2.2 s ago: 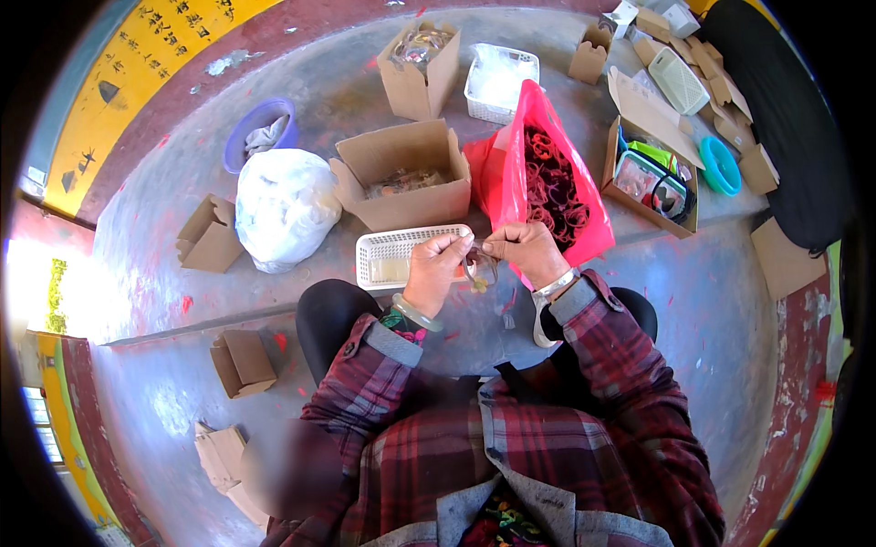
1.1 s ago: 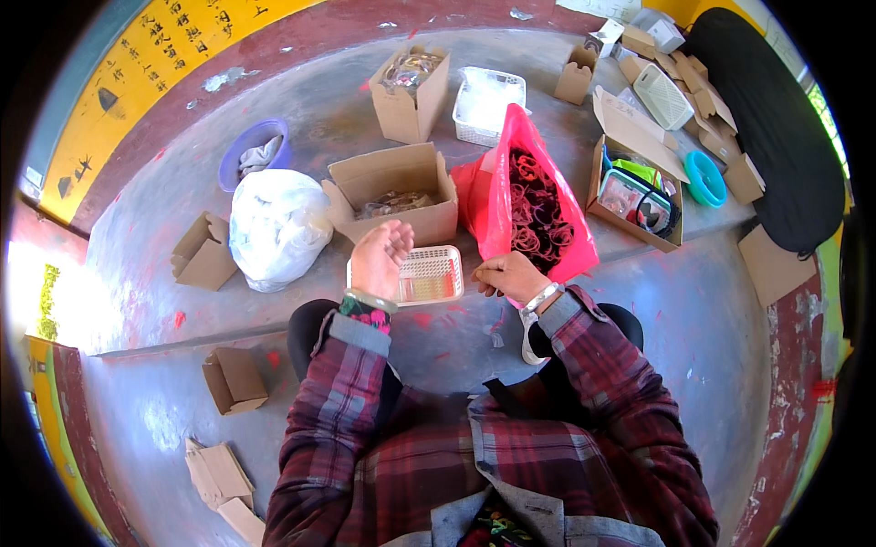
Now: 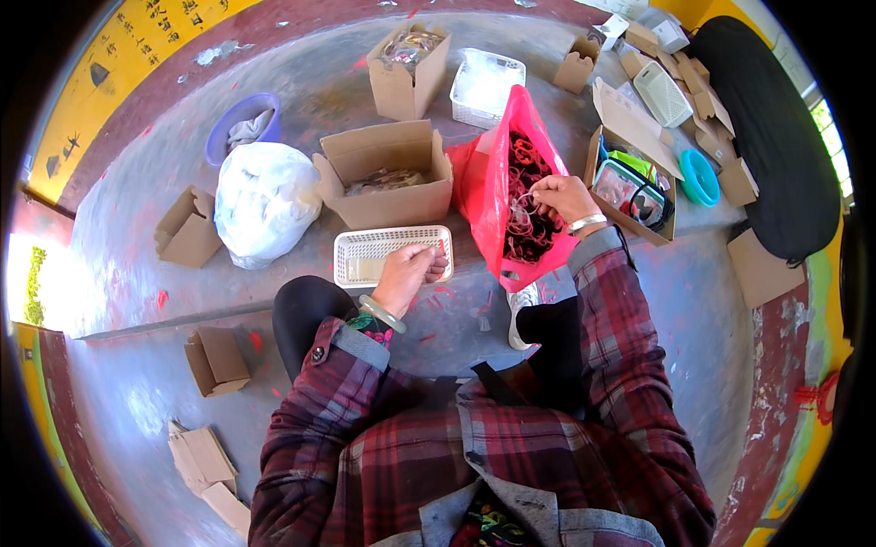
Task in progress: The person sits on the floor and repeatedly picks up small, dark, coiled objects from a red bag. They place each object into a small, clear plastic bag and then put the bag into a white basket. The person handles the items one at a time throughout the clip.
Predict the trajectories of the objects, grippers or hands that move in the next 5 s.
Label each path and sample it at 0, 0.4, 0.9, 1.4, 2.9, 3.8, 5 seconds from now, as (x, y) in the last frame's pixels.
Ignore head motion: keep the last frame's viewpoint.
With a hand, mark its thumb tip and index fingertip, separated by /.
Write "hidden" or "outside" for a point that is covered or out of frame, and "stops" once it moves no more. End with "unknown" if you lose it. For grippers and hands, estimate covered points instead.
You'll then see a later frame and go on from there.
pale pink coiled hair tie: (521, 208) (467, 247) (458, 240) (457, 231) (472, 236) hidden hidden
left hand: (432, 251)/(441, 255) (452, 250)/(462, 228) (446, 249)/(449, 234) (426, 245)/(438, 219) (450, 255)/(460, 247) (468, 270)/(466, 271) (413, 271)/(414, 256)
right hand: (536, 193)/(532, 195) (489, 225)/(485, 227) (470, 238)/(467, 240) (490, 211)/(491, 212) (499, 222)/(499, 218) (546, 191)/(540, 193) (523, 204)/(521, 207)

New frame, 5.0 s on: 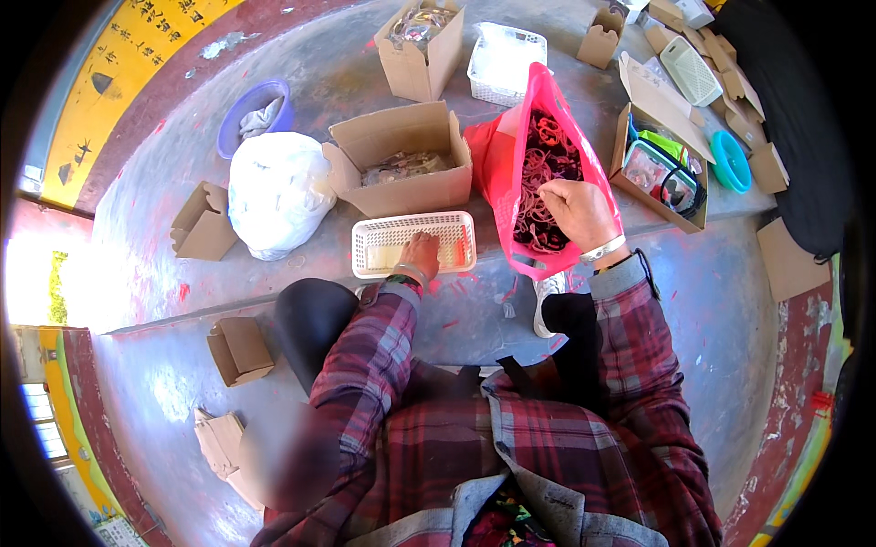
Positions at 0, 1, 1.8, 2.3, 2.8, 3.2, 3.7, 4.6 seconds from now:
small clear plastic bag with red strip: hidden hidden hidden (445, 229) (466, 221) stops
left hand: (435, 257)/(435, 242) (425, 244)/(424, 245) (438, 243)/(433, 246) (448, 234)/(449, 236) (455, 228)/(463, 228) (458, 228)/(468, 227) (459, 229)/(467, 229) (463, 236)/(469, 233)
right hand: (548, 192)/(546, 195) (538, 198)/(536, 204) (531, 201)/(529, 205) (467, 242)/(457, 239) (480, 231)/(476, 233) (480, 236)/(480, 234) (472, 252)/(472, 251) (472, 252)/(477, 251)

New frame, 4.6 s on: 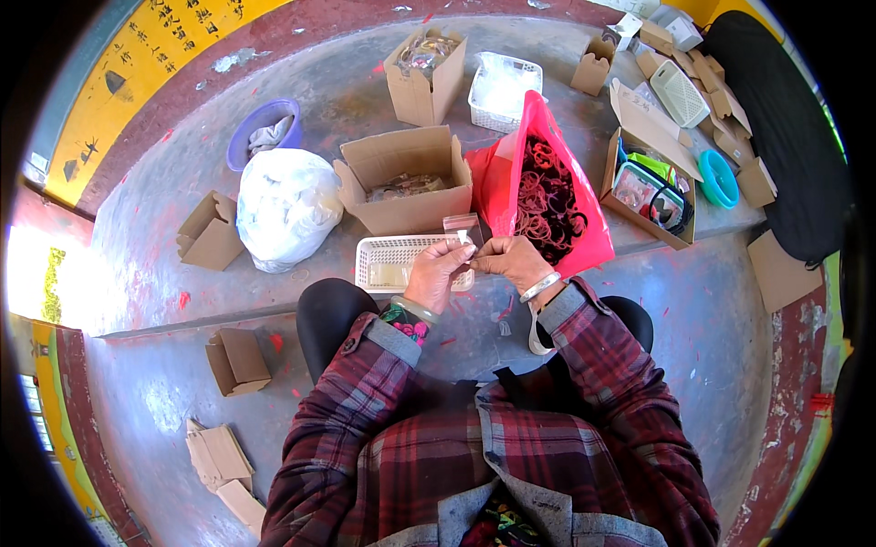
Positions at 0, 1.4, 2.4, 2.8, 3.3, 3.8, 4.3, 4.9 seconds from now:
small clear plastic bag with red strip: (464, 237) (462, 234) (489, 282) (484, 261) (477, 240) stops
left hand: (464, 249)/(470, 247) (455, 241)/(455, 234) (484, 287)/(483, 274) (477, 254)/(483, 257) (477, 253)/(479, 253) (475, 252)/(478, 252) (472, 251)/(476, 249) (467, 249)/(473, 247)
right hand: (473, 264)/(477, 264) (487, 261)/(485, 254) (495, 277)/(498, 273) (492, 244)/(485, 245) (488, 255)/(489, 258) (485, 261)/(493, 264) (482, 267)/(492, 264) (487, 257)/(485, 257)

